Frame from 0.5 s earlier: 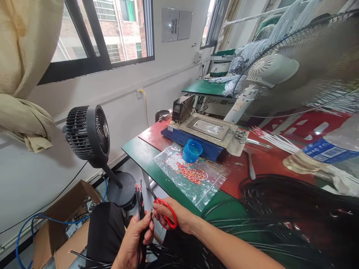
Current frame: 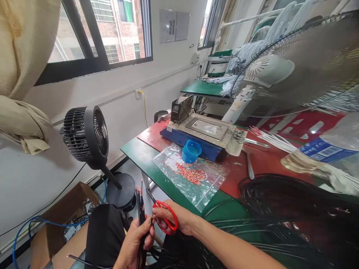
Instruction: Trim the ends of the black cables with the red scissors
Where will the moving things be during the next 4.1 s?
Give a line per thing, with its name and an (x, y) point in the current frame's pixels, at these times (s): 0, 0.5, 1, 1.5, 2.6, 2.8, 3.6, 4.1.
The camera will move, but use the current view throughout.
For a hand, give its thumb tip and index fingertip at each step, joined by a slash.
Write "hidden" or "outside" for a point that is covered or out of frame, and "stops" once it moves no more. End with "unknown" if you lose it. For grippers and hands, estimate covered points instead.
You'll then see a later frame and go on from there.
left hand: (150, 215)/(152, 230) (148, 214)/(151, 226) (147, 212)/(150, 226) (146, 212)/(149, 220) (148, 214)/(152, 226) (147, 213)/(151, 225) (148, 214)/(150, 218) (151, 218)/(152, 220)

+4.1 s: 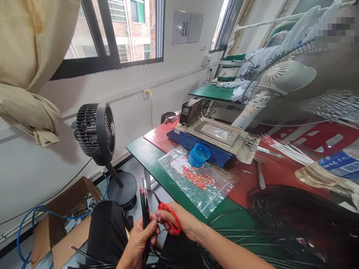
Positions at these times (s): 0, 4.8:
red-handled scissors: (167, 214) (231, 118)
right hand: (156, 211)/(162, 223) (227, 120)/(225, 122)

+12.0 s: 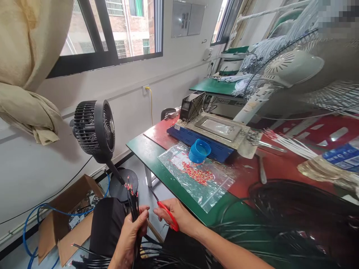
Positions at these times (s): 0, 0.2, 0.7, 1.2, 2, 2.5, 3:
red-handled scissors: (165, 212) (166, 213) (165, 215) (166, 219) (167, 222) stops
bundle of black cables: (135, 217) (139, 219) (140, 218) stops
left hand: (147, 209)/(148, 208) (152, 213)/(153, 214) (150, 211)/(152, 222) (152, 213)/(154, 226) (154, 218)/(154, 228) stops
right hand: (154, 210)/(163, 222) (154, 207)/(157, 220) (155, 208)/(157, 224) (155, 209)/(157, 228) (154, 213)/(158, 232) stops

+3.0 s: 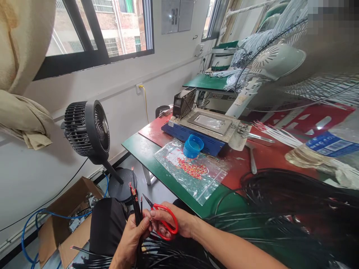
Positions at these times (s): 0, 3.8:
red-handled scissors: (162, 218) (223, 109)
right hand: (150, 212)/(154, 230) (220, 109)/(219, 112)

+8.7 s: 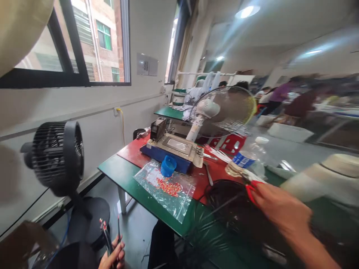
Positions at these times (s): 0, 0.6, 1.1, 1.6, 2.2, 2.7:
red-handled scissors: (251, 193) (171, 225) (151, 238) (153, 228) (146, 255) (150, 246)
bundle of black cables: hidden (120, 261) (115, 265) (116, 254) (110, 256) (114, 255)
right hand: (243, 188)/(249, 192) (162, 237)/(158, 231) (140, 256)/(143, 251) (141, 232)/(144, 240) (135, 260)/(151, 259) (137, 247)/(153, 254)

